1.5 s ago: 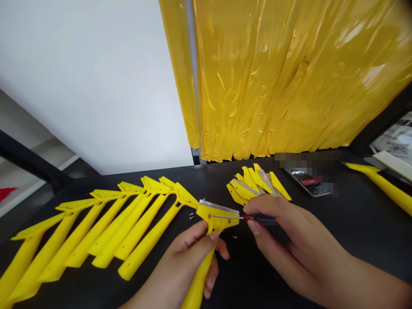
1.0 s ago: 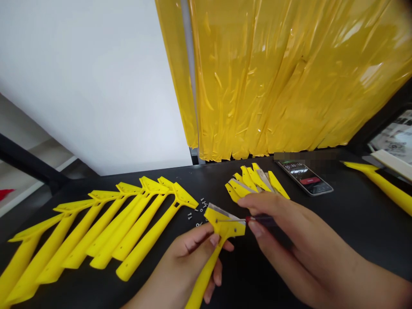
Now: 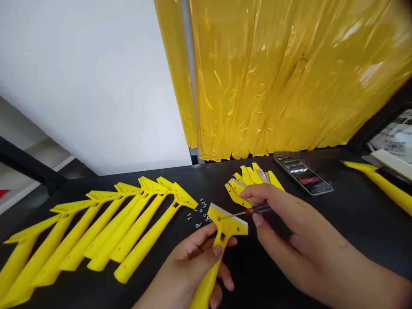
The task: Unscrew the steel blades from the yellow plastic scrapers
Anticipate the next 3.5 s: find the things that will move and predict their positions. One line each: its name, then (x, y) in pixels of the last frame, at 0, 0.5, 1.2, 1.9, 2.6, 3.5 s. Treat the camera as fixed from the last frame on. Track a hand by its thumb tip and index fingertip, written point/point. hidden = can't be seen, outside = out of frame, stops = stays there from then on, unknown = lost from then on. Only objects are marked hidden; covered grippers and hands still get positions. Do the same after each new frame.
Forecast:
small screwdriver with dark and red handle: (254, 210) (252, 214) (252, 215) (253, 214) (269, 203) (280, 172)
yellow plastic scraper: (213, 263) (214, 263) (213, 263) (214, 263) (203, 242) (191, 230)
steel blade with yellow clamp plate: (229, 217) (229, 218) (229, 217) (229, 218) (220, 207) (260, 166)
left hand: (225, 241)/(224, 229) (225, 242)/(227, 232) (224, 240)/(229, 237) (224, 239)/(233, 240) (210, 234)/(213, 213) (195, 231)/(202, 201)
right hand: (258, 216)/(243, 200) (255, 215)/(242, 203) (259, 214)/(242, 198) (258, 216)/(241, 193) (270, 178)/(266, 194) (261, 175)/(276, 186)

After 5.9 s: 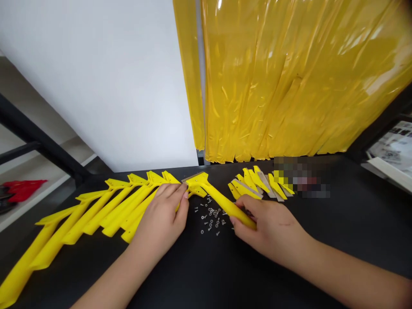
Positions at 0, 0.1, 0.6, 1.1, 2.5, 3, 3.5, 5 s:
small screwdriver with dark and red handle: hidden hidden (249, 196) (250, 189) (240, 189) stops
yellow plastic scraper: (220, 199) (218, 198) (193, 219) (200, 213) (200, 216) (200, 212) (197, 220) (202, 210)
left hand: (189, 197)/(194, 191) (188, 196)/(199, 191) (199, 203)/(204, 218) (206, 208)/(211, 229) (209, 211)/(209, 231) (209, 209)/(207, 229) (209, 212)/(207, 228) (211, 201)/(211, 217)
right hand: (234, 219)/(238, 215) (232, 224)/(236, 219) (238, 203)/(228, 196) (249, 194)/(247, 195) (242, 194)/(229, 184) (239, 198)/(225, 185) (242, 196)/(232, 183) (236, 190)/(226, 178)

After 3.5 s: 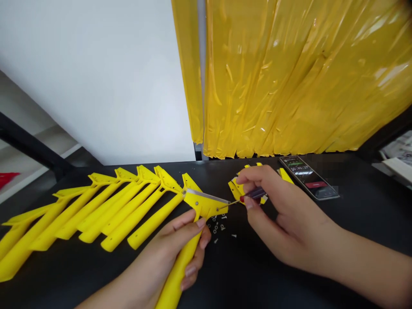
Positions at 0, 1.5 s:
left hand: (206, 219)/(203, 239) (210, 208)/(209, 226)
right hand: (248, 202)/(237, 187) (241, 196)/(229, 180)

